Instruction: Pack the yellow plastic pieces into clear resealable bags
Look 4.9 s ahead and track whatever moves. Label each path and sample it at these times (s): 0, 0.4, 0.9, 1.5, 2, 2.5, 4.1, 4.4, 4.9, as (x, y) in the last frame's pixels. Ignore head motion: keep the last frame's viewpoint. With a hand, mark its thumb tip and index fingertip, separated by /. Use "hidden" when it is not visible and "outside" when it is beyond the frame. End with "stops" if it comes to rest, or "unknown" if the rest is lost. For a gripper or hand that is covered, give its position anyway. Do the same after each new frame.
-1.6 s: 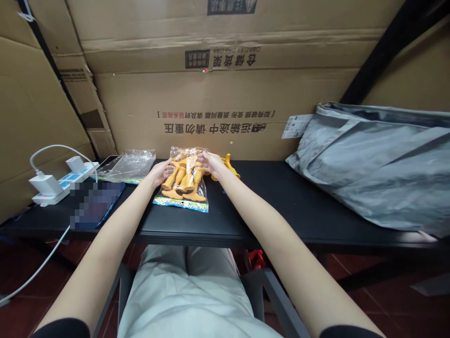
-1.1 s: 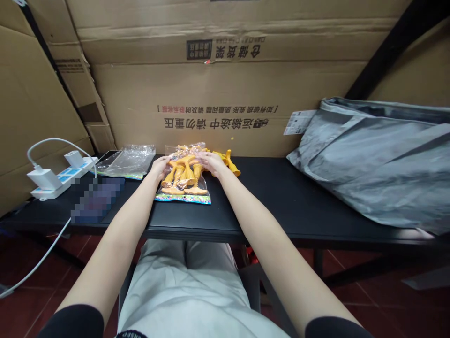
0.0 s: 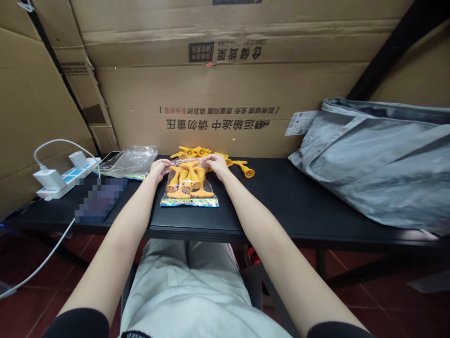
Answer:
clear bag full of yellow pieces: (188, 183) (188, 183) (188, 185) (188, 186) (188, 185) (186, 192) (277, 164) (270, 164) (260, 164)
left hand: (171, 165)/(170, 162) (170, 168)/(170, 165) (169, 169)/(169, 166) (178, 165)/(173, 165) (177, 158)/(174, 157) (181, 159)/(180, 159) (167, 156)/(170, 157) stops
right hand: (204, 161)/(204, 160) (208, 165)/(203, 167) (207, 167)/(203, 171) (198, 166)/(202, 164) (194, 163)/(202, 169) (191, 175)/(200, 175) (277, 164)/(288, 166) unknown

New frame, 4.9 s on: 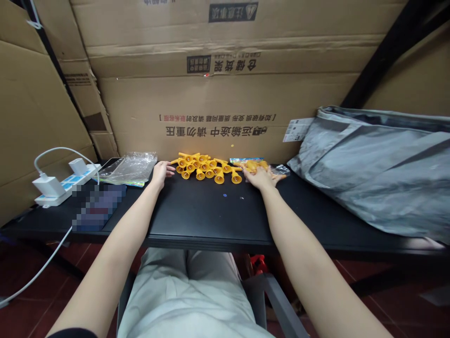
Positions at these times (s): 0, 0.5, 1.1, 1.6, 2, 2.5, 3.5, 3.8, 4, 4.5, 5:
clear bag full of yellow pieces: (259, 170) (267, 169) (266, 167) (266, 168) (268, 168) stops
left hand: (170, 162)/(170, 163) (171, 163)/(171, 164) (170, 164)/(172, 164) (171, 164)/(172, 164) (171, 164)/(172, 164) (172, 164)/(172, 165) (162, 172)/(157, 162) (143, 175)/(135, 165) (141, 178)/(136, 174) (137, 181)/(142, 173) (137, 173)/(138, 168)
right hand: (245, 169)/(254, 168) (252, 167)/(263, 165) (251, 169)/(260, 168) (252, 169)/(262, 165) (255, 169)/(264, 165) (254, 162)/(258, 158) (216, 171)/(213, 174) stops

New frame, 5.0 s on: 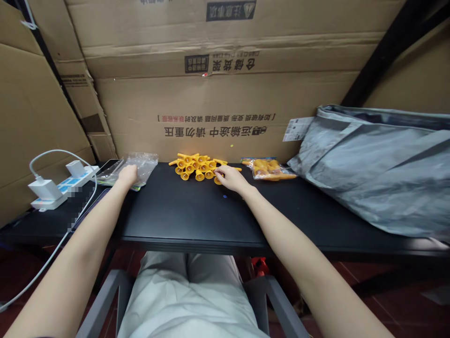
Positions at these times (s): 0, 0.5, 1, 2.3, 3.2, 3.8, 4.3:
clear bag with colorful header: (137, 169) (139, 166) (144, 156) (173, 172) (162, 177) (160, 176) (159, 176)
yellow plastic horn-shaped piece: hidden hidden hidden hidden (236, 169) (244, 161) (208, 161)
left hand: (135, 175)/(136, 170) (150, 181)/(151, 178) (150, 166)/(159, 159) (165, 184)/(183, 181) (187, 179)/(174, 178) (184, 178)/(180, 177) (179, 186)/(178, 187)
right hand: (217, 173)/(213, 175) (217, 173)/(213, 175) (217, 174)/(213, 176) (220, 173)/(218, 173) (235, 172)/(239, 173) (247, 167)/(250, 166) (216, 167)/(215, 161)

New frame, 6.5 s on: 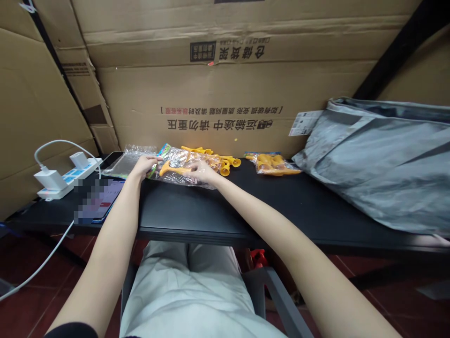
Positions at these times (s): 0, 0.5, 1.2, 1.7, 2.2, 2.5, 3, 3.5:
clear bag with colorful header: (183, 168) (182, 174) stops
yellow plastic horn-shaped piece: (175, 170) (170, 179) (172, 186) stops
yellow plastic horn-shaped piece: (225, 168) (225, 168) (225, 168) (225, 169) (234, 162) (240, 158) (244, 146) (216, 168)
left hand: (159, 164)/(163, 160) (165, 167)/(165, 160) (165, 163)/(161, 150) (174, 166)/(169, 157) stops
right hand: (181, 175)/(181, 173) (179, 187)/(176, 178) (191, 175)/(189, 175) (229, 162)/(228, 163) unknown

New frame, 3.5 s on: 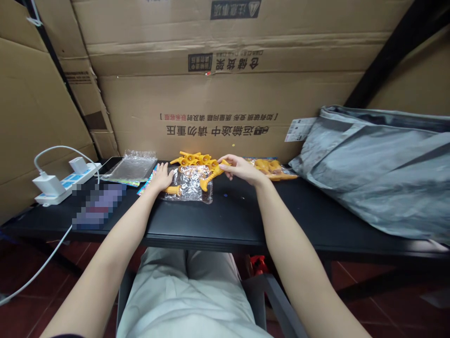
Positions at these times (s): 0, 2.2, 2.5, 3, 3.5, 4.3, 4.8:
yellow plastic horn-shaped piece: (214, 174) (183, 181) stops
yellow plastic horn-shaped piece: (227, 165) (227, 165) (227, 165) (234, 167) (228, 175) (220, 169) (206, 183)
left hand: (173, 171)/(167, 164) (179, 169)/(182, 172) stops
right hand: (218, 166)/(218, 164) (189, 182)/(189, 185) (225, 164)/(223, 158) (234, 170)/(235, 163) (230, 171)/(229, 170) (228, 172)/(220, 169) (214, 188)/(211, 186)

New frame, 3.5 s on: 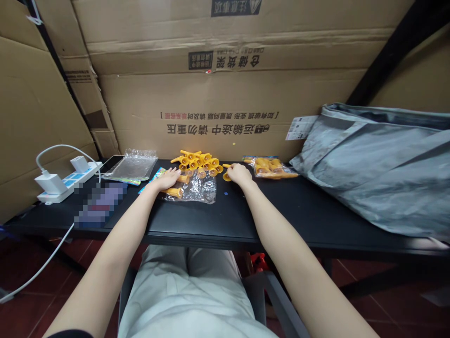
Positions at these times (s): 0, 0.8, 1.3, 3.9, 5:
yellow plastic horn-shaped piece: (229, 173) (220, 167) (206, 181) (183, 183) (178, 181)
left hand: (180, 172)/(181, 170) (180, 171)/(181, 170) (180, 171)/(181, 170) (176, 170)/(173, 169) (168, 167)/(168, 168)
right hand: (230, 169)/(229, 169) (229, 170)/(221, 167) (214, 186)/(212, 185) (194, 180)/(187, 178) (191, 183)/(188, 178)

